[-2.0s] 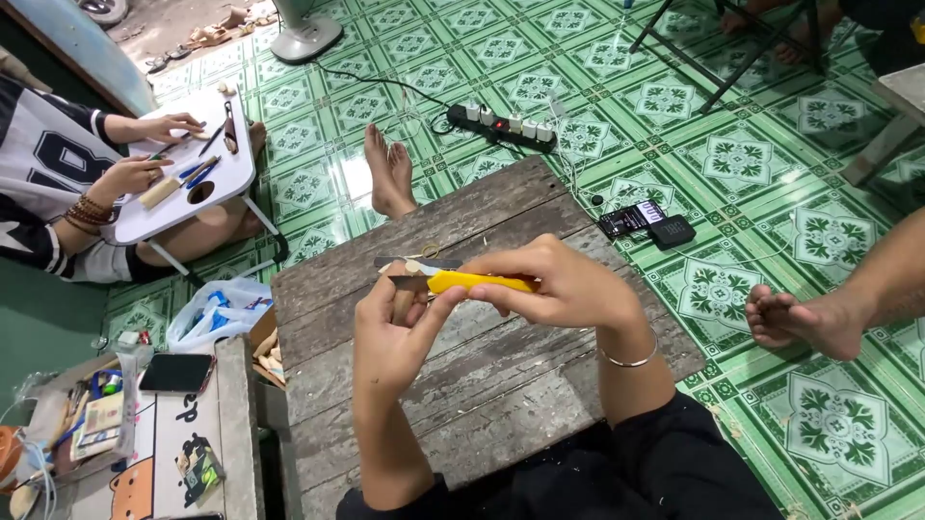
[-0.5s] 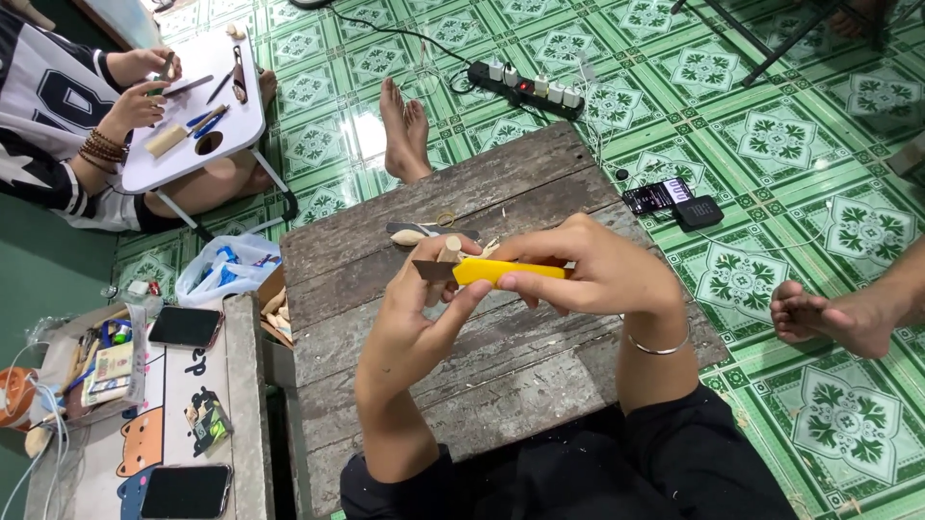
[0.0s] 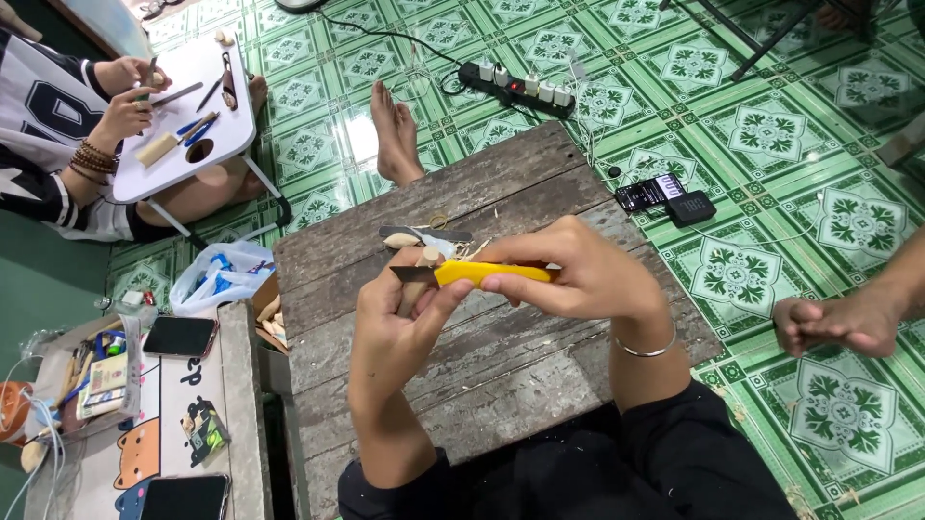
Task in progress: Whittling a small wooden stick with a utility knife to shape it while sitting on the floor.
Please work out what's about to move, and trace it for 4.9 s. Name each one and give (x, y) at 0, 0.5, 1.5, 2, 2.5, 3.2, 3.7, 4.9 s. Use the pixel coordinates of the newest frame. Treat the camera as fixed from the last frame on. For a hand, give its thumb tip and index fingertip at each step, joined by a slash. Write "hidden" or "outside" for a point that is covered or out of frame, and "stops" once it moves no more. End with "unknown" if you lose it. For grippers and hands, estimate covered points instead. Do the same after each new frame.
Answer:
yellow utility knife: (474, 273) (461, 288) (464, 263) (462, 269) (455, 259) (468, 250) (469, 261) (467, 261)
small wooden stick: (416, 283) (401, 286) (404, 276) (410, 277) (399, 275) stops
left hand: (469, 290)/(454, 278) (453, 278)/(440, 282) (461, 278)/(432, 292) (458, 282)/(439, 286) (454, 276)/(429, 252) (384, 269)/(426, 237) (461, 276)/(441, 261) (462, 271)/(432, 263)
right hand: (493, 275)/(468, 273) (480, 293)/(460, 289) (488, 267)/(463, 270) (487, 274)/(464, 283) (479, 268)/(451, 271) (482, 255)/(464, 250) (482, 263)/(464, 262) (481, 264)/(462, 266)

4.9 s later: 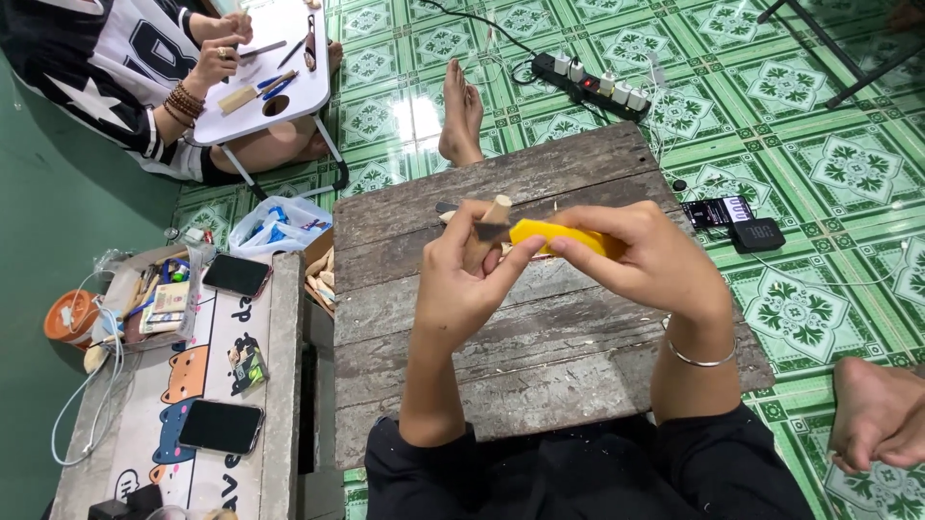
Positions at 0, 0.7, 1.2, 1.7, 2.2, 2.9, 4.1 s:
yellow utility knife: (546, 235) (539, 220) (538, 229) (562, 206) (544, 235) (552, 221) (554, 224)
left hand: (546, 243)/(515, 231) (534, 226)/(508, 223) (537, 239)/(498, 241) (485, 223)/(500, 191) (544, 251)/(513, 244) (539, 247)/(506, 216) (542, 264)/(525, 242)
right hand: (561, 240)/(540, 241) (556, 224)/(536, 223) (558, 232)/(540, 226) (573, 211)/(557, 207) (561, 238)/(546, 230) (564, 228)/(552, 221) (570, 232)/(560, 230)

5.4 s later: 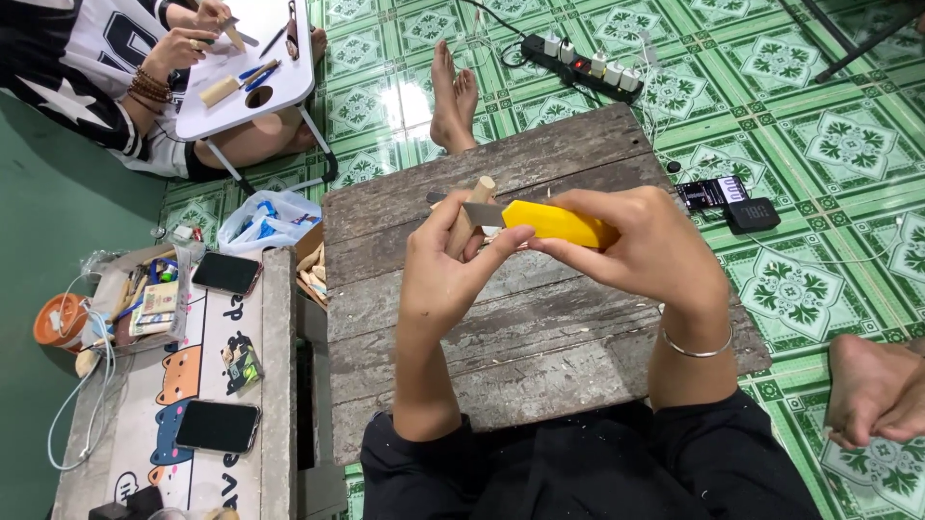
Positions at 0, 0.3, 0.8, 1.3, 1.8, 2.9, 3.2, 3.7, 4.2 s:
yellow utility knife: (538, 221) (536, 226) (535, 228) (525, 226) (524, 224) (510, 221) (512, 219) (540, 192) (521, 227)
small wooden stick: (467, 218) (467, 223) (465, 223) (454, 221) (452, 220) (438, 222) (439, 219) (447, 217) (469, 234)
left hand: (531, 232)/(502, 215) (544, 236)/(506, 240) (534, 238)/(480, 253) (526, 230)/(470, 249) (523, 223)/(469, 241) (508, 220)/(461, 246) (510, 214)/(462, 246) (513, 217)/(462, 245) (522, 238)/(502, 241)
right hand: (549, 246)/(545, 217) (545, 248)/(541, 221) (548, 252)/(547, 221) (533, 250)/(537, 217) (529, 247)/(535, 218) (512, 241)/(515, 215) (513, 239)/(519, 213) (528, 216)/(534, 176) (525, 246)/(521, 214)

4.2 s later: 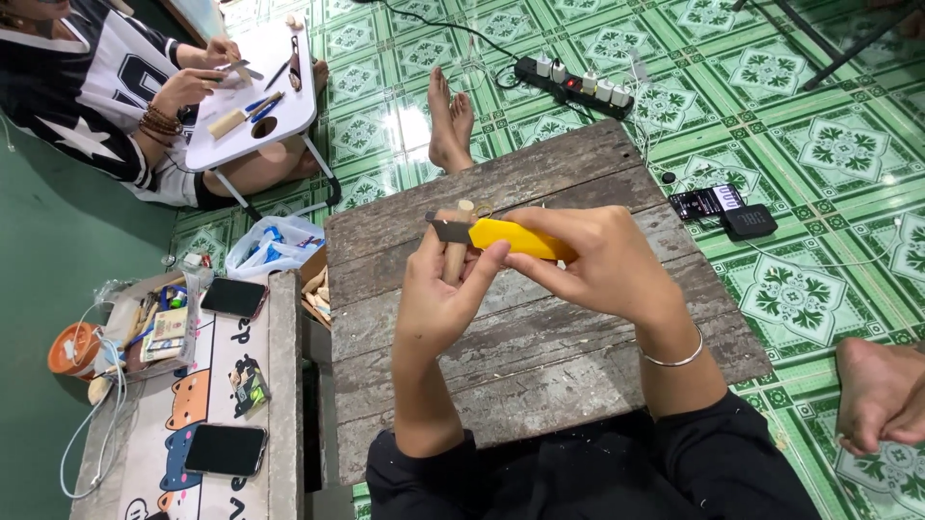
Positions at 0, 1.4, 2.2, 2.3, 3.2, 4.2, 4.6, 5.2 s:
left hand: (507, 247)/(488, 250) (510, 243)/(471, 267) (505, 241)/(459, 281) (519, 244)/(467, 277) (516, 250)/(489, 241) (513, 239)/(505, 234) (517, 245)/(502, 255) (503, 229)/(486, 271)
right hand: (511, 254)/(505, 224) (514, 253)/(503, 221) (515, 252)/(506, 215) (518, 255)/(512, 218) (526, 261)/(518, 227) (529, 250)/(521, 220) (529, 253)/(524, 225) (517, 244)/(509, 206)

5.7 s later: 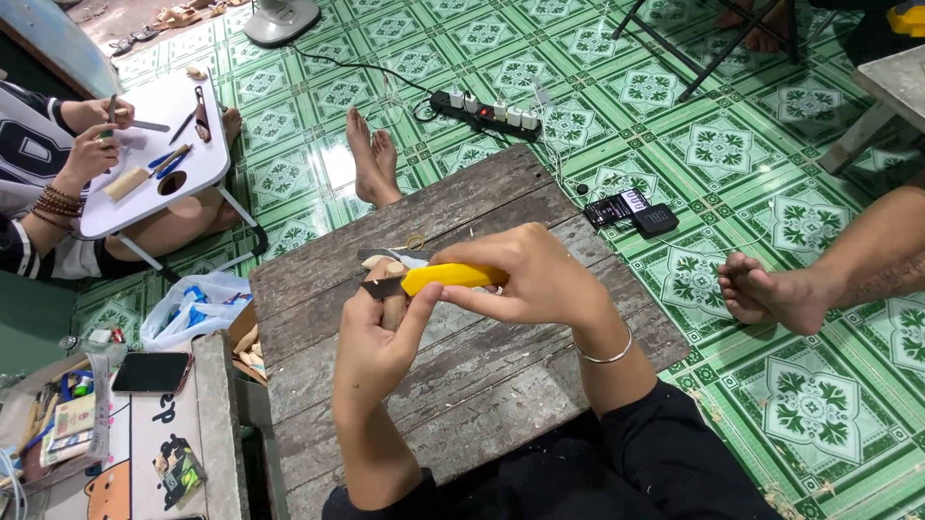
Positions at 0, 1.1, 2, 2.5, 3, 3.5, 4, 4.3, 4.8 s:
yellow utility knife: (437, 279) (439, 278) (436, 270) (434, 268) (443, 276) (444, 272) (430, 268) (426, 268) (450, 211)
small wooden stick: (395, 300) (383, 298) (379, 291) (376, 289) (387, 295) (382, 295) (373, 289) (374, 288) (361, 283)
left hand: (441, 288)/(420, 312) (444, 288)/(414, 311) (441, 273)/(414, 296) (438, 272)/(404, 296) (442, 285)/(413, 307) (446, 284)/(416, 309) (436, 273)/(415, 294) (418, 274)/(408, 284) (347, 273)/(365, 246)
right hand: (445, 292)/(436, 269) (447, 290)/(435, 274) (443, 282)/(429, 268) (441, 276)/(425, 262) (448, 286)/(438, 273) (453, 283)/(437, 267) (439, 279)/(425, 260) (434, 275)/(419, 254) (440, 238)/(441, 196)

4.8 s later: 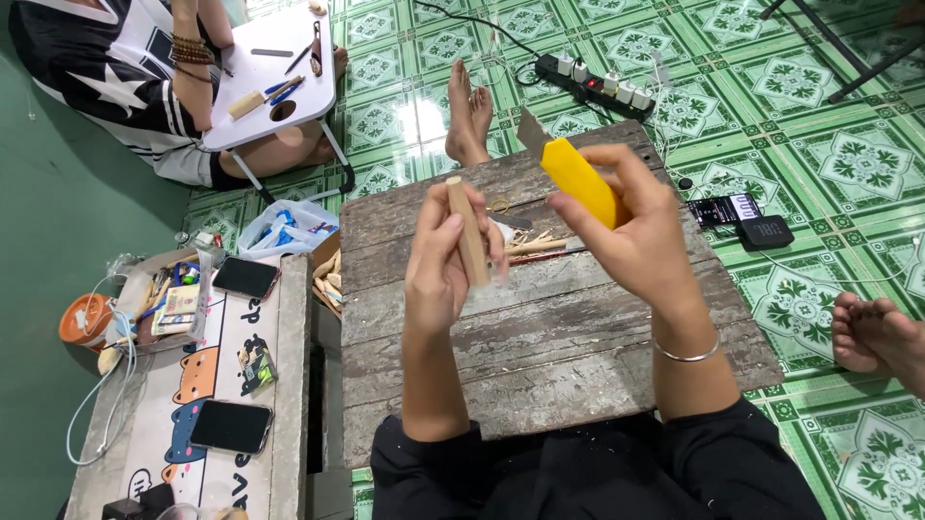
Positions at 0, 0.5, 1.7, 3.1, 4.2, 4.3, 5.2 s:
yellow utility knife: (572, 173) (581, 187) (534, 253) (548, 251) (556, 244) (552, 241) (543, 226)
small wooden stick: (468, 233) (497, 229) (480, 227) (488, 231) (494, 235) (490, 234) (479, 225)
left hand: (457, 219)/(477, 196) (483, 228)/(465, 175) (536, 270)/(497, 154) (544, 269)/(498, 168) (549, 265)/(515, 189) (544, 259)/(510, 185) (528, 245)/(486, 188)
right hand: (556, 200)/(566, 156) (546, 218)/(560, 165) (539, 265)/(532, 236) (559, 266)/(551, 231) (566, 263)/(555, 223) (558, 259)/(547, 218) (544, 244)/(543, 200)

